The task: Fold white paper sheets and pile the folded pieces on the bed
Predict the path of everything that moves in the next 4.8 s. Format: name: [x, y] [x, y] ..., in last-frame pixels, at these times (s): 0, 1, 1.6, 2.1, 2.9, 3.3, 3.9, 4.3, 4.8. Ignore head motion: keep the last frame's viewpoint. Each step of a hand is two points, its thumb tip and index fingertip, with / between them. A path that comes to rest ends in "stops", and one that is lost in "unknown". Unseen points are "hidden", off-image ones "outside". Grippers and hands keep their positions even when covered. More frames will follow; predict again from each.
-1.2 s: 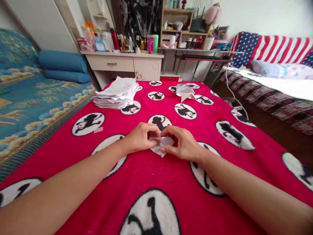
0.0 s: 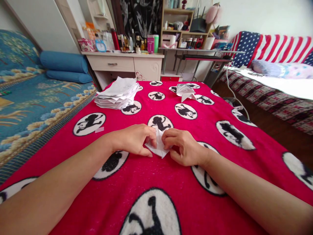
folded white paper: [158, 144] [161, 133] [162, 134] [161, 134] [163, 123] [164, 121] [166, 127] stops
left hand: [149, 154]/[156, 150] [165, 133]/[164, 132] [167, 136]/[166, 134] [166, 136]/[166, 134] [157, 122]/[156, 118] [159, 124]/[158, 118] [164, 134]/[160, 130] [165, 134]/[161, 131] [163, 130]/[158, 117]
right hand: [175, 152]/[168, 154] [166, 135]/[168, 131] [169, 134]/[169, 131] [168, 134]/[169, 133] [187, 117]/[183, 114] [170, 128]/[170, 120] [179, 118]/[176, 119] [176, 120]/[175, 123] [168, 126]/[166, 127]

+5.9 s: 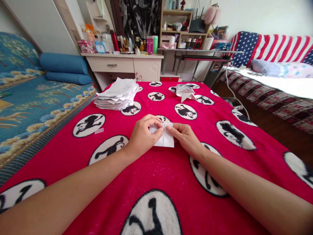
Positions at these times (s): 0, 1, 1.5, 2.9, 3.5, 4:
folded white paper: [164, 136] [166, 138] [159, 126] [163, 141] [162, 148] [161, 147]
left hand: [162, 128]/[163, 129] [165, 129]/[164, 128] [157, 120]/[151, 116] [161, 137]/[161, 136] [151, 143]/[160, 147] [157, 153]/[163, 149]
right hand: [167, 126]/[169, 136] [168, 126]/[169, 133] [163, 135]/[161, 128] [165, 135]/[164, 137] [175, 147]/[164, 151] [174, 149]/[168, 152]

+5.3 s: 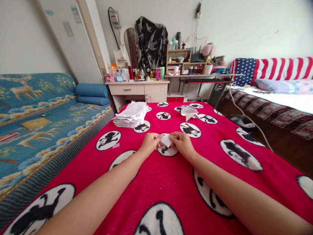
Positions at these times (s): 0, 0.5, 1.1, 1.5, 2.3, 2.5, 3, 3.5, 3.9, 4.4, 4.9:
folded white paper: [166, 140] [163, 137] [167, 136] [169, 138] [169, 145] [170, 145] [170, 147] [166, 138] [166, 139] [166, 140] [166, 143]
left hand: [164, 136]/[164, 142] [167, 138]/[164, 138] [166, 138]/[164, 145] [168, 139]/[165, 147] [167, 142]/[166, 147] [168, 143]/[166, 148] [168, 141]/[163, 148] [165, 132]/[164, 141] [166, 134]/[167, 142] [167, 136]/[166, 136] [167, 136]/[167, 138]
right hand: [170, 137]/[168, 140] [167, 137]/[166, 136] [167, 136]/[169, 141] [168, 136]/[170, 142] [168, 135]/[171, 142] [168, 135]/[171, 141] [168, 135]/[173, 142] [168, 134]/[165, 133] [168, 135]/[164, 134] [166, 136]/[165, 136] [166, 138]/[164, 138]

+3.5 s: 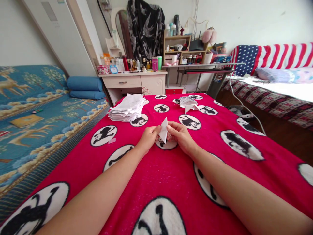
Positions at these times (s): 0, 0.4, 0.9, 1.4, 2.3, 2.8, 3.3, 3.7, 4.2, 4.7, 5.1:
folded white paper: [164, 131] [164, 132] [164, 133] [165, 136] [166, 132] [165, 132] [161, 129] [163, 133] [165, 139] [163, 131] [164, 134]
left hand: [163, 125]/[162, 134] [165, 127]/[165, 135] [166, 129]/[164, 129] [165, 128]/[166, 131] [160, 133]/[168, 132] [170, 138]/[164, 138] [166, 131]/[160, 125] [168, 138]/[167, 139] [165, 147]/[164, 146] [164, 137]/[160, 127] [166, 135]/[165, 130]
right hand: [167, 127]/[163, 125] [166, 128]/[162, 126] [165, 128]/[163, 129] [164, 131]/[162, 131] [171, 133]/[168, 126] [170, 133]/[169, 130] [165, 128]/[165, 130] [166, 132]/[169, 137] [164, 150]/[165, 148] [163, 135]/[166, 135] [164, 132]/[168, 133]

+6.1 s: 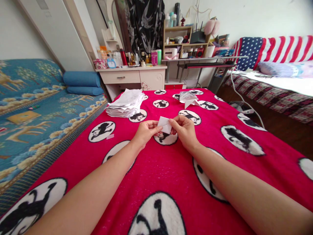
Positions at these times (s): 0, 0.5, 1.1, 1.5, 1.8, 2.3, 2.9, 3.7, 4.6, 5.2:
folded white paper: [165, 125] [160, 129] [162, 125] [161, 126] [162, 127] [163, 128] [162, 127] [163, 126] [159, 125] [159, 125]
left hand: [165, 127]/[163, 124] [159, 122]/[158, 123] [162, 123]/[158, 118] [161, 126]/[161, 121] [161, 123]/[163, 122] [162, 124]/[166, 124] [154, 122]/[157, 121] [158, 128]/[157, 128] [157, 125]/[151, 114] [160, 125]/[157, 123]
right hand: [169, 119]/[173, 125] [159, 131]/[162, 137] [161, 128]/[163, 133] [165, 124]/[165, 124] [165, 124]/[165, 124] [166, 125]/[165, 125] [170, 126]/[169, 125] [177, 125]/[170, 123] [164, 129]/[163, 128] [163, 129]/[164, 131]

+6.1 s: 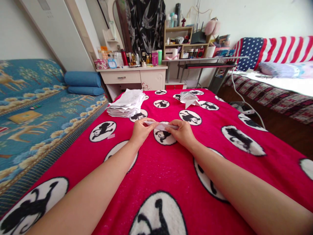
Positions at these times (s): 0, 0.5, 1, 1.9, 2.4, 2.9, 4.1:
folded white paper: [161, 126] [161, 124] [161, 126] [162, 128] [161, 126] [162, 125] [185, 111]
left hand: [159, 123]/[156, 122] [156, 122]/[156, 121] [148, 128]/[159, 125] unknown
right hand: [166, 128]/[166, 129] [171, 124]/[167, 123] [173, 127]/[165, 124] [172, 131]/[165, 130] [172, 128]/[167, 124] [171, 123]/[170, 119] [194, 108]/[194, 107]

